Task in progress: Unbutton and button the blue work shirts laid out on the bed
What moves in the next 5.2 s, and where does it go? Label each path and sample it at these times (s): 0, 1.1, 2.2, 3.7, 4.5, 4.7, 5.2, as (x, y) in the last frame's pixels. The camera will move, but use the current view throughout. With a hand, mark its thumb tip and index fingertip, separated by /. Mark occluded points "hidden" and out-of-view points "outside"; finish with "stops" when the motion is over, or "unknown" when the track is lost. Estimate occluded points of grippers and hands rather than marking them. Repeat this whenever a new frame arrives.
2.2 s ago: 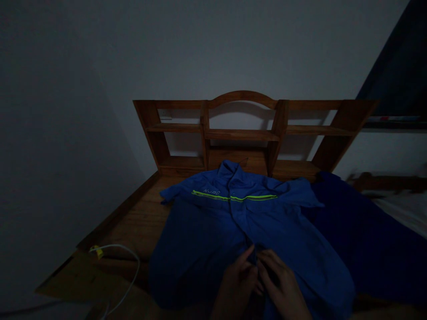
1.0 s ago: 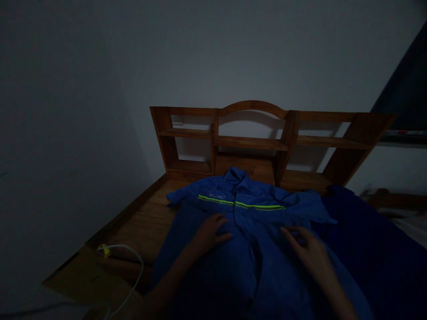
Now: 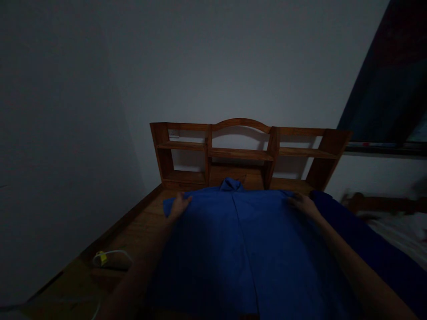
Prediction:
left hand: (191, 196)/(186, 193) (237, 223)/(237, 222) (244, 220)/(245, 219) (244, 217)/(246, 214) (244, 217)/(244, 215) stops
right hand: (288, 199)/(292, 194) (252, 226)/(246, 220) (253, 214)/(250, 213) (250, 215)/(248, 213) (248, 217)/(249, 216) stops

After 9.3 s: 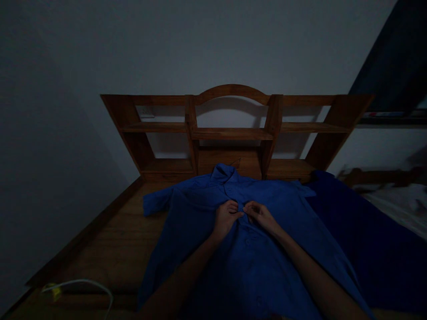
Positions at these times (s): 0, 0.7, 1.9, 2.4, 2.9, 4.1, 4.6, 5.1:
blue short-sleeved work shirt: (244, 238) (244, 238) (244, 238) (243, 238) (243, 238) (242, 238) (239, 242) (239, 247)
left hand: (244, 214)/(239, 207) (242, 209)/(241, 206) (240, 213)/(239, 210) (241, 212)/(239, 211) (240, 211)/(238, 211) (243, 211)/(239, 212) (241, 208)/(238, 212) (266, 250)/(266, 241)

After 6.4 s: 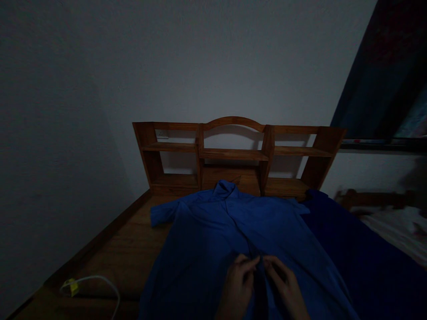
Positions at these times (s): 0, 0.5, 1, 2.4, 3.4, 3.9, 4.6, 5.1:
left hand: (254, 270)/(263, 257) (247, 274)/(250, 252) (229, 254)/(231, 255) (244, 270)/(246, 269) (245, 263)/(248, 262) (244, 265)/(246, 264) (244, 258)/(242, 258) (244, 260)/(243, 260)
right hand: (266, 265)/(260, 262) (263, 262)/(262, 261) (267, 266)/(264, 265) (251, 265)/(248, 263) stops

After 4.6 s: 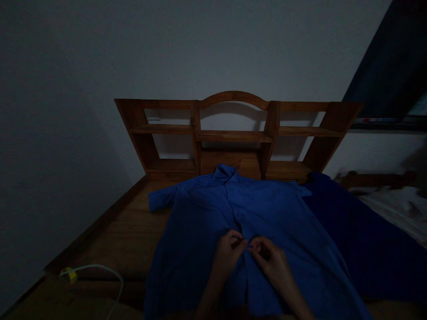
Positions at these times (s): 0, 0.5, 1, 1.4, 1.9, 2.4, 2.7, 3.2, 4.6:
left hand: (246, 241)/(244, 241) (246, 243)/(245, 243) (246, 243)/(245, 240) (248, 246)/(245, 240) (254, 253)/(249, 241) (251, 249)/(249, 243) (248, 246)/(248, 241) (245, 237)/(245, 239) (247, 258)/(244, 248)
right hand: (252, 248)/(252, 247) (253, 248)/(251, 247) (252, 247)/(253, 244) (253, 247)/(254, 245) (252, 242)/(254, 248) (252, 242)/(252, 248) (259, 240)/(256, 244) (258, 303)/(252, 268) (275, 256)/(278, 253)

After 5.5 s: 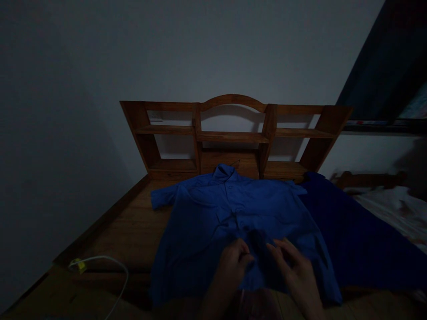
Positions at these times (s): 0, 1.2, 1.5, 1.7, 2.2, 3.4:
left hand: (250, 257)/(250, 256) (246, 261)/(248, 262) (246, 260)/(248, 266) (245, 260)/(246, 263) (244, 266)/(244, 268) (251, 271)/(246, 254)
right hand: (271, 249)/(268, 245) (255, 265)/(253, 267) (255, 267)/(252, 268) (254, 267)/(252, 268) (254, 269)/(253, 271) (259, 269)/(257, 271)

